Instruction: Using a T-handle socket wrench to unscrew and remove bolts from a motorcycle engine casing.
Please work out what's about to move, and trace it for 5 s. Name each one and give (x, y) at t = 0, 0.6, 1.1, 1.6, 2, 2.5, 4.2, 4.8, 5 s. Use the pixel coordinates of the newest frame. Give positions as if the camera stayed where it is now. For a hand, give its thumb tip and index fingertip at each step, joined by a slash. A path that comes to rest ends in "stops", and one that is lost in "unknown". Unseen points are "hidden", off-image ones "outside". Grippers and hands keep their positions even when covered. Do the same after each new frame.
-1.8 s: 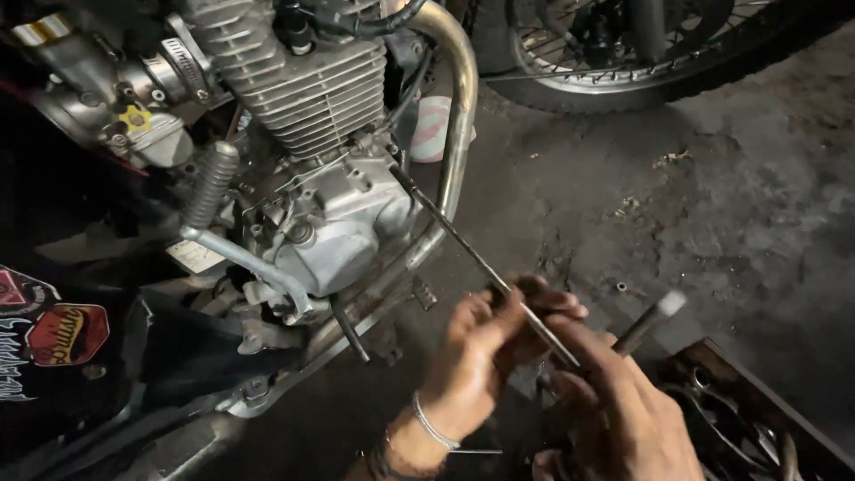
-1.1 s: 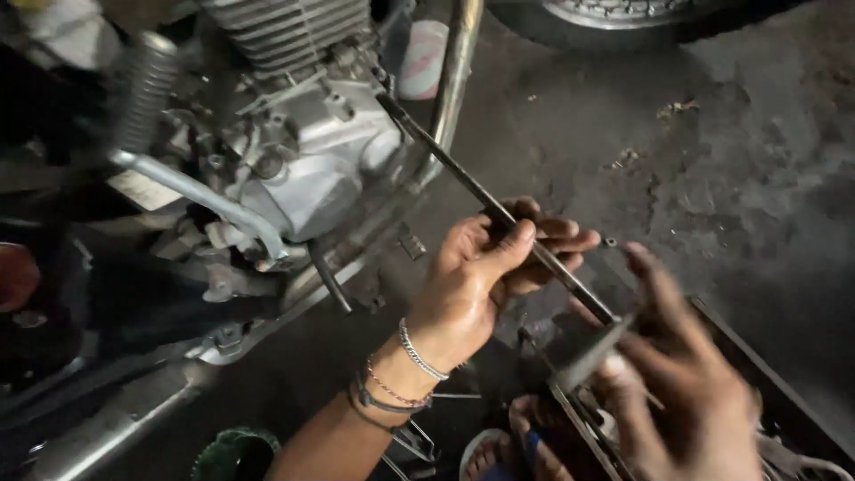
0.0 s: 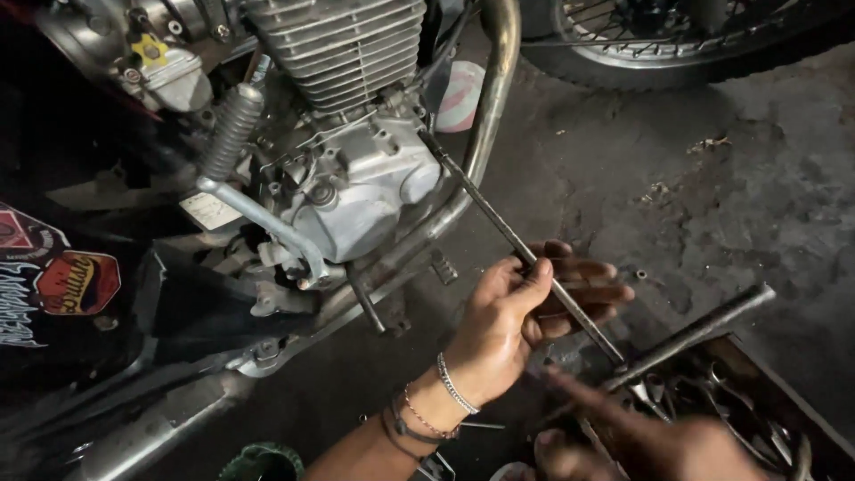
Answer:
T-handle socket wrench: (534, 263) (527, 266) (529, 262) (534, 264) (533, 271) (541, 258) (502, 281) (512, 445) (499, 452)
left hand: (552, 259)/(574, 260) (530, 247)/(552, 241) (531, 249)/(555, 247) (566, 274)/(586, 281) (548, 263)/(569, 267) (546, 256)/(566, 259) (505, 243)/(513, 239) (532, 443)/(526, 442) (517, 467)/(505, 464)
right hand: (563, 456)/(551, 371) (612, 443)/(588, 373) (607, 380)/(649, 333) (574, 436)/(583, 382) (574, 436)/(559, 363) (603, 425)/(643, 368) (739, 391)/(705, 378) (449, 140)/(450, 144) (418, 135)/(449, 168)

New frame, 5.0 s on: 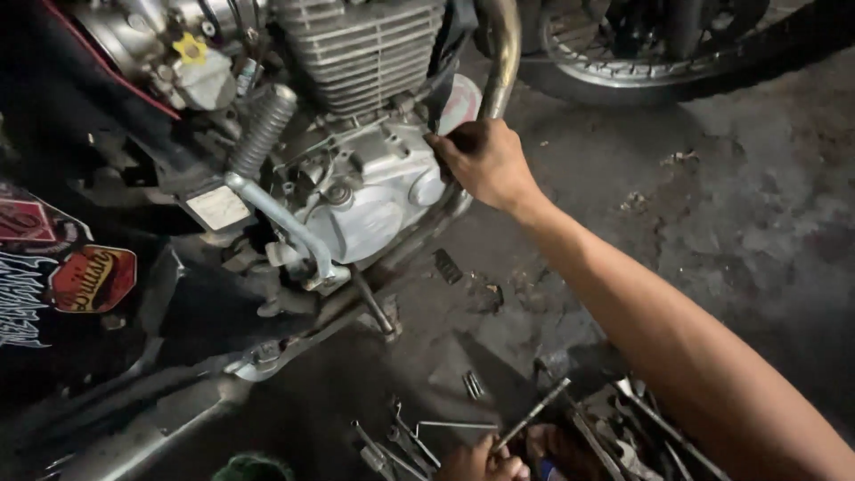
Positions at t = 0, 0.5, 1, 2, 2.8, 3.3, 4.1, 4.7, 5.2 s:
T-handle socket wrench: (497, 448) (468, 456) (409, 416) (408, 420) (424, 426) (431, 421) (439, 385) (528, 307) (540, 301)
steel casing bolt: (432, 139) (467, 183) hidden hidden hidden hidden hidden hidden hidden
left hand: (516, 460)/(503, 459) (484, 455)/(480, 467) (426, 424)/(422, 427) (423, 423)/(423, 428) (444, 430)/(434, 434) (448, 433)/(438, 432) (447, 396)/(452, 414) (517, 282)/(529, 290) (530, 270)/(539, 276)
right hand: (430, 137)/(458, 170) (480, 198)/(481, 205) (509, 379)/(509, 378) (492, 363)/(493, 354) (481, 393)/(466, 382) (465, 401)/(448, 384) (477, 431)/(460, 420) (644, 354)/(555, 350) (615, 393)/(589, 390)

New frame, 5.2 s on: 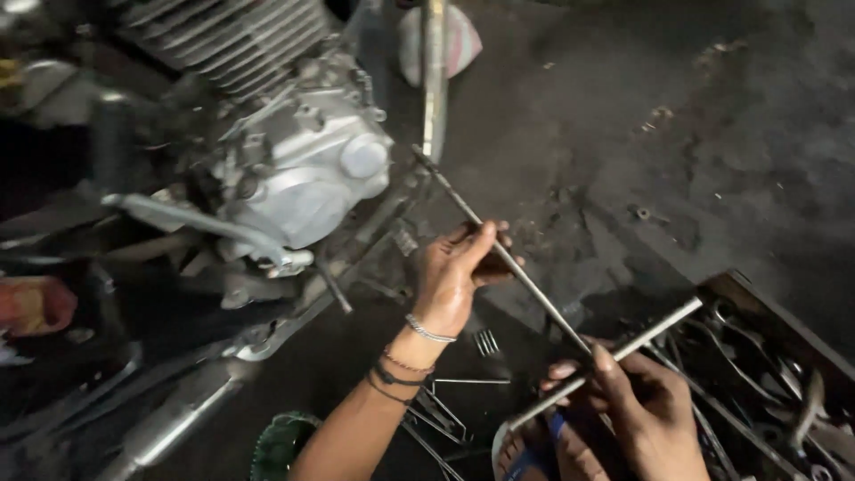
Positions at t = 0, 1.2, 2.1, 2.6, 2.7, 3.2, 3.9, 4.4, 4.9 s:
T-handle socket wrench: (508, 261) (481, 252) (488, 246) (495, 253) (499, 255) (501, 241) (503, 243) (477, 251) (480, 252)
left hand: (490, 228)/(505, 233) (452, 222)/(474, 220) (446, 212)/(463, 209) (501, 254)/(512, 254) (505, 252)/(515, 251) (492, 247)/(495, 244) (475, 234)/(491, 234) (467, 243)/(486, 226) (461, 218)/(483, 197)
right hand: (595, 355)/(572, 350) (569, 345)/(534, 369) (578, 329)/(540, 350) (569, 393)/(548, 317) (581, 398)/(560, 300) (574, 258)/(538, 286) (562, 279)/(551, 277) (558, 193)/(536, 221) (504, 239)/(497, 282)

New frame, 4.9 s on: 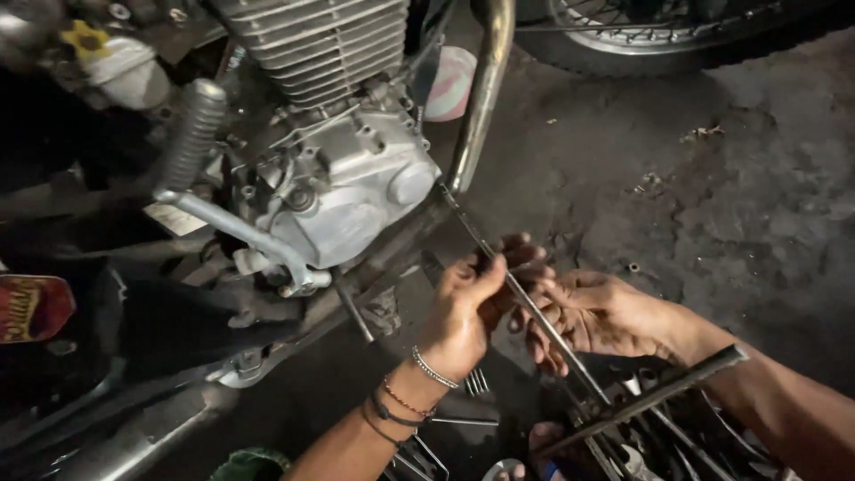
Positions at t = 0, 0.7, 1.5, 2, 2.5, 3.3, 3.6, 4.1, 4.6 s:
T-handle socket wrench: (521, 294) (525, 282) (525, 285) (513, 289) (530, 289) (526, 273) (507, 275) (509, 290) (499, 299)
left hand: (509, 258)/(526, 240) (498, 253)/(513, 250) (496, 256)/(515, 252) (497, 255)/(516, 248) (514, 252)/(534, 257) (488, 251)/(519, 238) (477, 243)/(515, 237) (480, 248)/(514, 239) (485, 266)/(512, 256)
right hand: (546, 283)/(533, 325) (533, 297)/(552, 310) (527, 304)/(520, 310) (526, 312)/(521, 328) (557, 323)/(537, 290) (653, 273)/(628, 275) (563, 327)/(543, 325) (546, 352)/(536, 327) (525, 349)/(518, 351)

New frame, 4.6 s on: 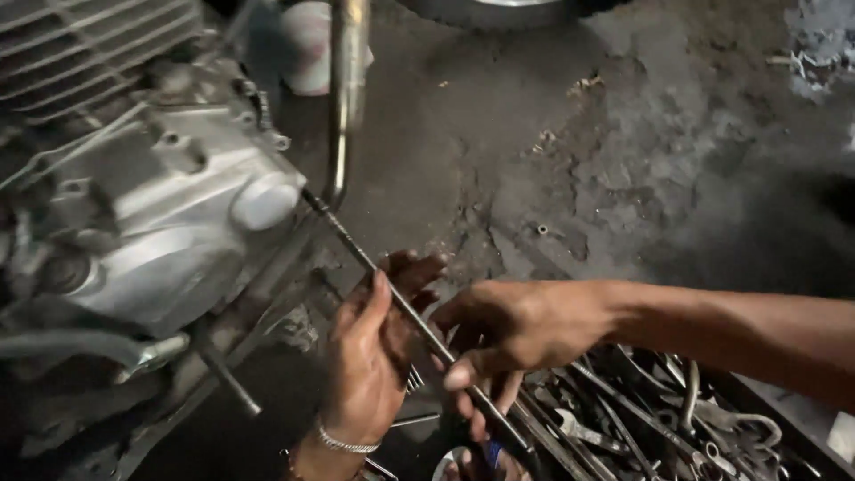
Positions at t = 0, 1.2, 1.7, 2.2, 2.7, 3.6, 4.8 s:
T-handle socket wrench: (412, 318) (427, 315) (453, 317) (449, 295) (459, 277) (450, 298) (439, 295)
left hand: (389, 279)/(419, 259) (417, 303)/(400, 260) (440, 304)/(431, 299) (441, 292)/(429, 280) (442, 285)/(420, 262) (446, 292)/(447, 288) (433, 287)/(429, 272)
right hand: (447, 381)/(442, 375) (471, 384)/(445, 387) (479, 377)/(463, 349) (490, 327)/(487, 297) (494, 300)/(492, 296) (497, 331)/(494, 298) (475, 345)/(493, 320)

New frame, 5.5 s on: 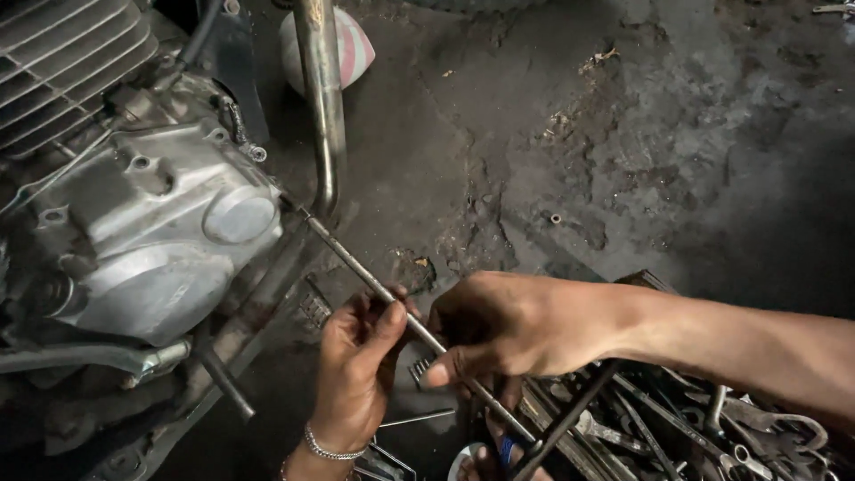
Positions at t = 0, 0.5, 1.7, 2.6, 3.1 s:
T-handle socket wrench: (412, 323) (413, 321) (434, 320) (422, 447) (403, 468)
left hand: (403, 310)/(403, 297) (400, 311)/(408, 291) (417, 311)/(435, 297) (414, 451)/(427, 459) (398, 465)/(418, 479)
right hand: (423, 376)/(465, 378) (451, 382)/(443, 364) (450, 363)/(454, 346) (262, 175)/(290, 219) (279, 183)/(287, 207)

